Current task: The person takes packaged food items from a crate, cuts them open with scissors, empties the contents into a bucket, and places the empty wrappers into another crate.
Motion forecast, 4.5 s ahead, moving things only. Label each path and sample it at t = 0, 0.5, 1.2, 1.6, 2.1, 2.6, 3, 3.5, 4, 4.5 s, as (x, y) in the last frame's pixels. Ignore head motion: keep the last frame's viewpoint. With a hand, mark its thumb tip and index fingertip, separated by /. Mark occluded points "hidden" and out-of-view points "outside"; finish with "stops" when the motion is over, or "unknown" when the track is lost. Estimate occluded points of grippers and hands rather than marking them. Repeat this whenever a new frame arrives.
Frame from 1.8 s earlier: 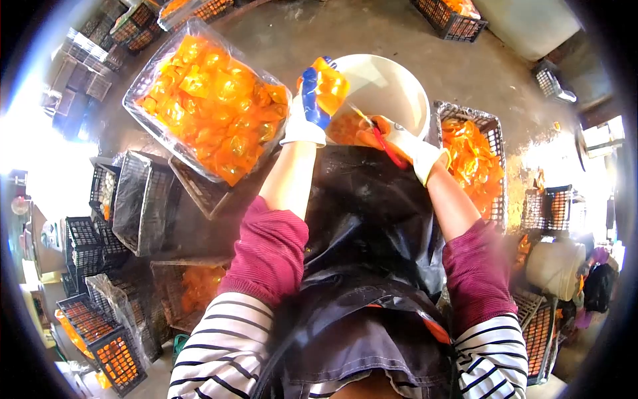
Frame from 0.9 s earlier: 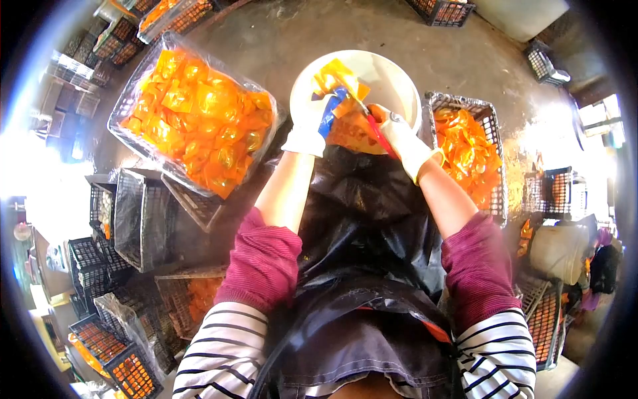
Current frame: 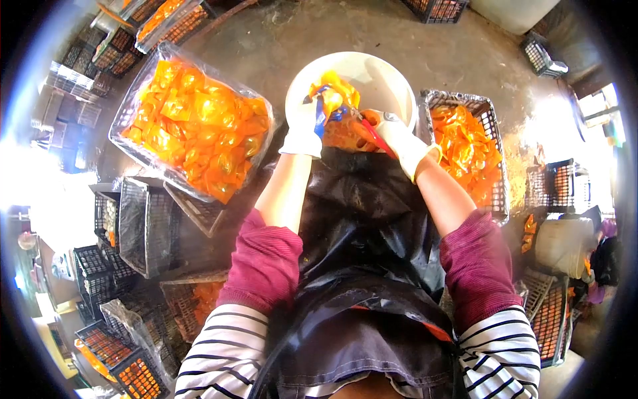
red-handled scissors: (364, 122) (364, 119) (416, 118) (393, 116) (381, 111) (366, 123) (356, 125) (358, 124) (361, 124) (363, 121)
bunch of orange food packets: hidden hidden hidden (231, 157) (259, 116) (307, 102) (316, 111) (327, 99) (342, 100) (346, 96)
left hand: (327, 92)/(326, 85) (335, 98)/(329, 85) (232, 157)/(214, 143) (235, 149)/(228, 138) (239, 103)/(253, 97) (306, 93)/(298, 82) (295, 82)/(312, 76) (333, 102)/(326, 91) (340, 114)/(328, 97) (331, 95)/(328, 91)
right hand: (362, 123)/(353, 122) (365, 123)/(360, 121) (434, 94)/(410, 89) (392, 90)/(373, 96) (378, 98)/(366, 103) (356, 124)/(356, 112) (350, 129)/(351, 120) (352, 130)/(354, 123) (354, 127)/(355, 116) (357, 128)/(353, 124)

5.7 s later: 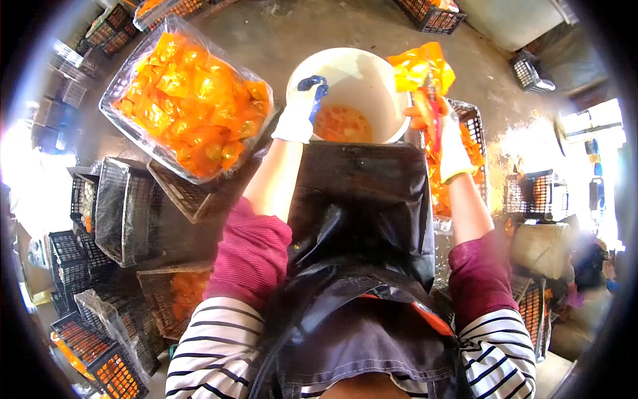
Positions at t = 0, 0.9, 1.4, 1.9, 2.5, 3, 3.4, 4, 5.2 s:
red-handled scissors: (432, 102) (350, 117) (369, 105) (398, 89) (389, 79) (374, 107) (363, 113) (365, 106) (364, 107)
orange food packet: hidden (319, 102) (330, 93) (344, 83) (343, 73) (314, 76) (330, 73) (335, 67) (347, 72)
left hand: (318, 84)/(322, 80) (291, 70)/(302, 64) (288, 61)/(298, 56) (354, 89)/(334, 56) (360, 81)/(346, 55) (313, 69)/(318, 65) (312, 64)/(318, 58) (333, 73)/(326, 62) (337, 74)/(338, 74)
right hand: (434, 97)/(419, 94) (363, 113)/(359, 111) (347, 127)/(348, 124) (405, 84)/(409, 84) (394, 78)/(400, 84) (369, 104)/(364, 101) (352, 111)/(348, 109) (355, 109)/(357, 109) (355, 106)/(352, 106)

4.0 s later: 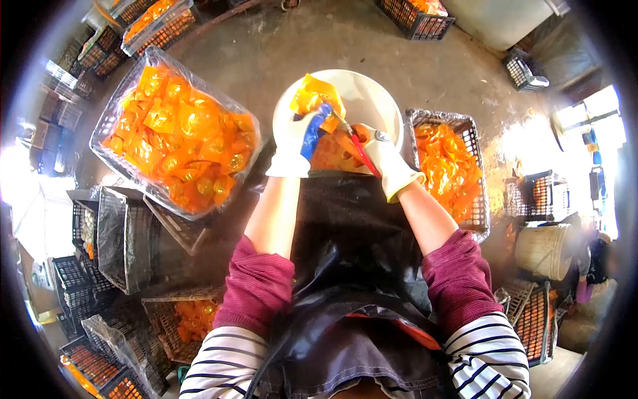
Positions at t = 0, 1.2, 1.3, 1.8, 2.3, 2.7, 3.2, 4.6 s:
red-handled scissors: (353, 136) (351, 139) (350, 138) (358, 130) (382, 139) (408, 134) (387, 131) (346, 139)
orange food packet: (317, 100) (329, 106) (330, 104) (338, 94) (366, 94) hidden hidden hidden
bunch of orange food packets: hidden hidden hidden hidden hidden hidden (205, 147) (316, 111)
left hand: (317, 104)/(310, 90) (320, 105)/(323, 104) (320, 107)/(319, 104) (327, 108)/(319, 100) (264, 126)/(244, 106) (224, 149)/(224, 131) (194, 140)/(196, 131) (305, 120)/(308, 112)
right hand: (342, 141)/(345, 139) (341, 139)/(339, 137) (341, 139)/(340, 135) (356, 131)/(353, 121) (374, 111)/(363, 113) (424, 114)/(403, 108) (388, 110)/(370, 112) (338, 148)/(340, 146)

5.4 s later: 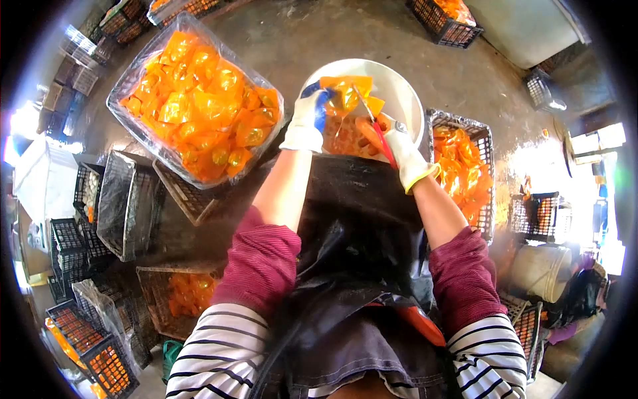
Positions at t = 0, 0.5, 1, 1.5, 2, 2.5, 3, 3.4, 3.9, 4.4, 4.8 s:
red-handled scissors: (376, 125) (364, 127) (368, 123) (439, 140) (405, 123) (401, 123) (403, 119) (400, 118) (394, 130) (400, 132) (405, 133)
long orange wrapper strip: hidden hidden hidden hidden hidden hidden hidden (190, 116) (425, 82) hidden hidden
left hand: (331, 88)/(332, 84) (334, 82)/(337, 82) (342, 81)/(342, 78) (264, 74)/(275, 72) (227, 129)/(216, 97) (224, 120)/(217, 107) (198, 112)/(187, 112) (177, 111)/(178, 109) (393, 67)/(384, 56) (464, 127)/(464, 124) (234, 90)/(227, 83)
right hand: (367, 124)/(363, 120) (363, 124)/(352, 119) (362, 123)/(357, 114) (458, 127)/(436, 116) (428, 103)/(407, 98) (410, 103)/(391, 103) (409, 101)/(392, 102) (400, 100)/(388, 103) (390, 123)/(378, 117) (398, 120)/(389, 115) (399, 115)/(387, 115)

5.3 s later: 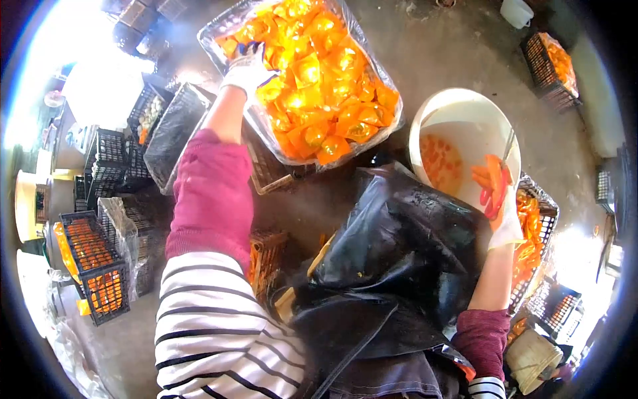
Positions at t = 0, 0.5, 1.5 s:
red-handled scissors: (500, 178) (494, 181) (491, 188)
bunch of orange food packets: hidden (307, 94) (353, 86)
left hand: (276, 70)/(262, 43) (310, 106)/(302, 78) (333, 65)/(347, 62)
right hand: (499, 163)/(489, 160) (493, 166)/(486, 164) (490, 174)/(483, 167)

